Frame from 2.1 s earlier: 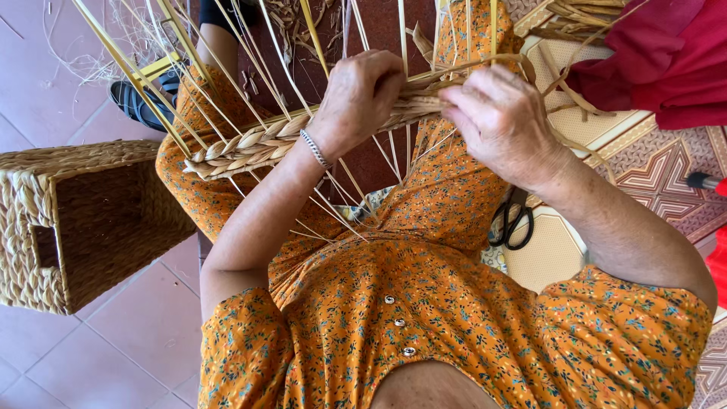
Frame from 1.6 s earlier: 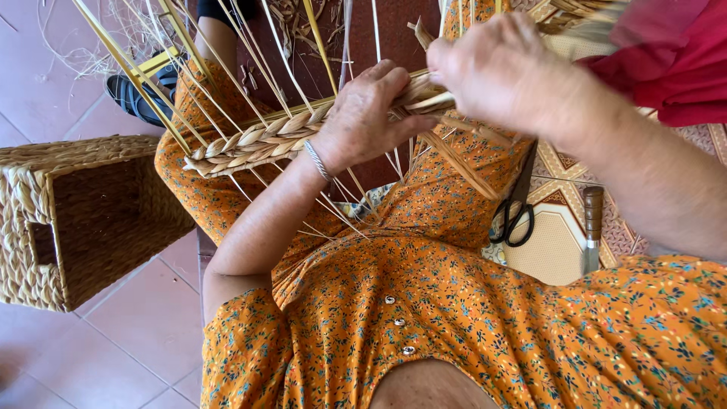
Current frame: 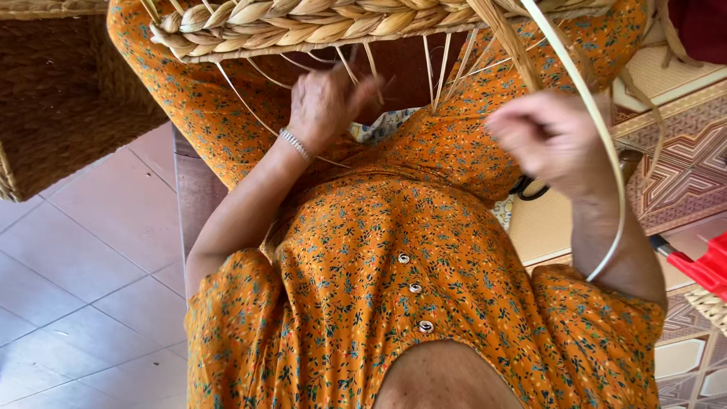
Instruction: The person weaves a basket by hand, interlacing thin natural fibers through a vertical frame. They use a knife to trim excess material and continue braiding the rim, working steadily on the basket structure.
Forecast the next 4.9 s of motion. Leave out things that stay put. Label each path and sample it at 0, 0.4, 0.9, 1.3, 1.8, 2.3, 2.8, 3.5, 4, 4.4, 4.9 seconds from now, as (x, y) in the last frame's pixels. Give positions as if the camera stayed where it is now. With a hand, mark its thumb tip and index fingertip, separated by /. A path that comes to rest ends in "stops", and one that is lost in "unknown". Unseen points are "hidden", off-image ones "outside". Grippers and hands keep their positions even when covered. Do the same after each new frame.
partly woven basket on a yellow frame: (363, 20) (378, 8) (375, 14) (382, 2) (378, 1) (385, 2) outside outside (394, 3) outside outside
left hand: (376, 89)/(351, 86) (373, 60)/(364, 66) (382, 81)/(380, 74) (354, 60)/(350, 60) (367, 114)/(348, 82) (444, 70)/(431, 56) (426, 52)/(420, 40) (310, 58)/(297, 56) (315, 73)/(306, 81) (309, 69)/(301, 73) (436, 25)/outside
right hand: (505, 118)/(506, 110) (440, 75)/(444, 78) (429, 74)/(437, 91) (480, 69)/(484, 65) (465, 51)/(497, 45) (451, 58)/(460, 75) (443, 67)/(450, 74) (394, 92)/(399, 89) (375, 94)/(382, 92) (418, 118)/(419, 111) outside

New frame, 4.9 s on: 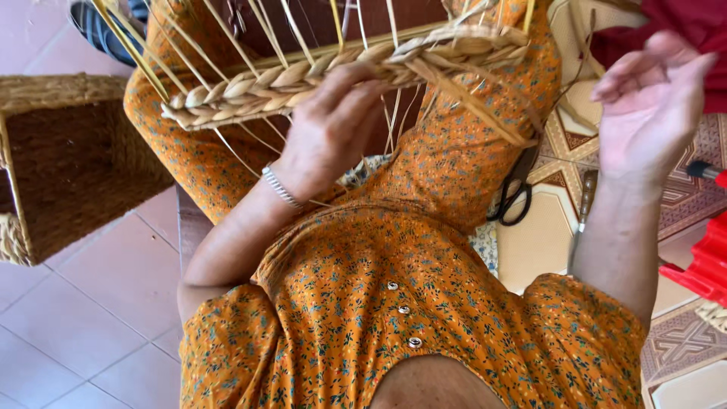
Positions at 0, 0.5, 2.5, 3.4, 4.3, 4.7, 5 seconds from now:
partly woven basket on a yellow frame: (341, 66) (329, 76) (395, 49) (326, 62) (344, 55) (345, 58) (348, 64)
left hand: (377, 99)/(377, 83) (423, 21)/outside (448, 51)/(450, 35) (429, 39)/(419, 27) (449, 30)/(467, 15) (479, 61)/(459, 32) (462, 34)/(466, 11)
right hand: (691, 59)/(642, 57) outside unknown

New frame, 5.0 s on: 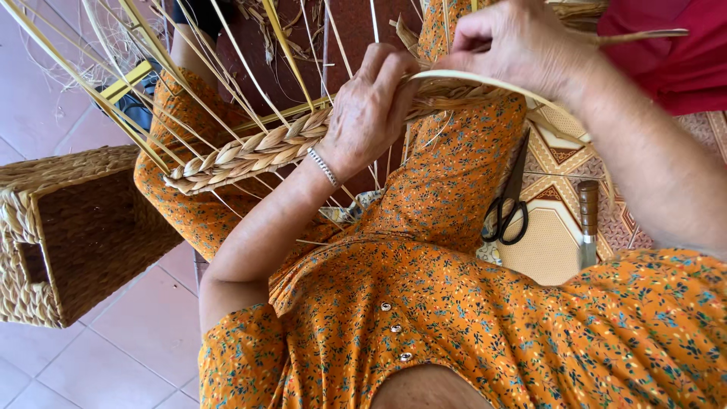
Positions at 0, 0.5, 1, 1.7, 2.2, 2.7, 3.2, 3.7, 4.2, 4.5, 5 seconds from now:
left hand: (411, 84)/(409, 66) (412, 56)/(393, 25) (428, 59)/(429, 58) (428, 78)/(442, 64) (452, 69)/(430, 64) (407, 62)/(421, 56) (381, 12)/(405, 57) (412, 75)/(415, 59) (415, 87)/(413, 82) (407, 67)/(396, 65) (429, 79)/(416, 70)
right hand: (442, 66)/(457, 56) (457, 85)/(479, 84) (461, 113)/(469, 104) (493, 28)/(504, 28) unknown

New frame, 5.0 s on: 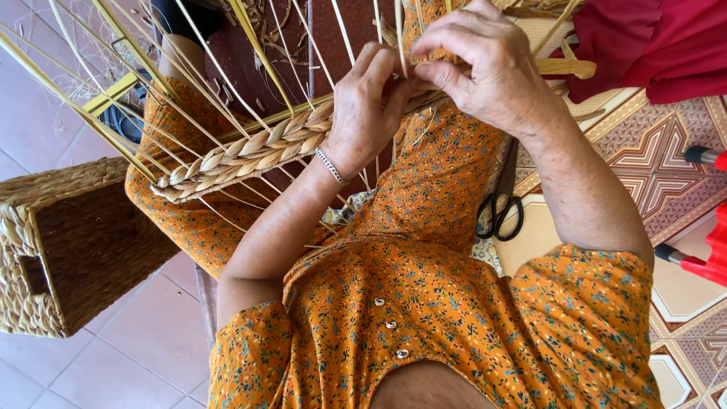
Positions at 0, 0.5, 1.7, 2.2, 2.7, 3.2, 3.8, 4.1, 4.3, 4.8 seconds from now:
partly woven basket on a yellow frame: (298, 131) (307, 127) (307, 125) (308, 128) (314, 127) (311, 128) stops
left hand: (414, 81)/(400, 73) (406, 113)/(401, 109) (414, 106)/(398, 102) (415, 63)/(402, 57) (417, 59)/(394, 1) (398, 62)/(407, 51) (418, 92)/(437, 48) (441, 100)/(442, 68) (466, 82)/(439, 69) (437, 70)/(424, 60)
right hand: (419, 76)/(428, 59) (418, 66)/(428, 67) (422, 64)/(433, 50) (449, 77)/(473, 71) (562, 73)/(580, 76) (626, 77)/(662, 63) (500, 92)/(513, 79) (488, 32)/(499, 30) (503, 40)/(523, 43) (457, 56)/(487, 48)

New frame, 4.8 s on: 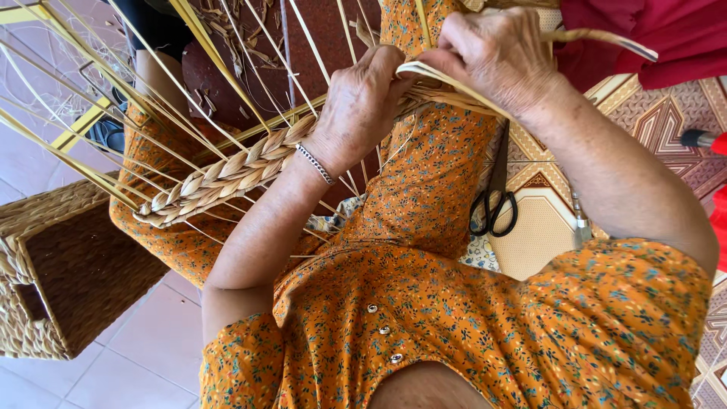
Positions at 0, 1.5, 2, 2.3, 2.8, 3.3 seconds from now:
left hand: (408, 76)/(394, 67) (429, 77)/(422, 69) (419, 57)/(419, 41) (420, 57)/(417, 36) (429, 57)/(430, 63) (358, 98)/(368, 91)
right hand: (427, 60)/(455, 50) (564, 28)/(581, 16) unknown

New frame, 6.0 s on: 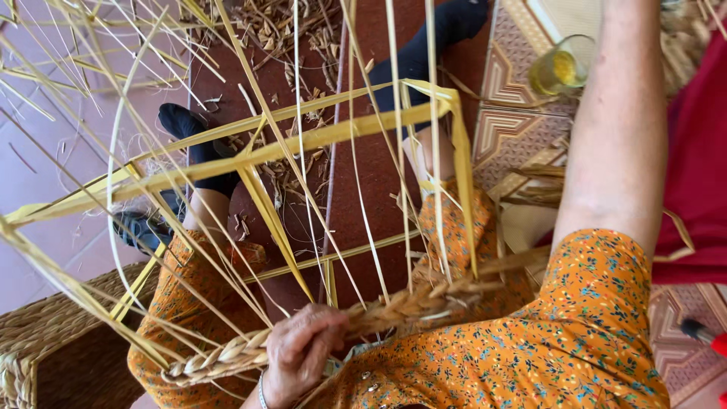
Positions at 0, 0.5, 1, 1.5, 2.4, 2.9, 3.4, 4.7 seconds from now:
partly woven basket on a yellow frame: (307, 273) (331, 260) (359, 267) (350, 281) (360, 306) (350, 289) (355, 298) (355, 298)
left hand: (334, 322)/(345, 318) (363, 308)/(372, 303) (375, 327)/(381, 319) (371, 346)/(377, 338) (387, 370)/(395, 366) (387, 346)/(395, 341) (436, 390)/(444, 374) outside
right hand: outside outside outside outside (515, 171)/(516, 170) unknown

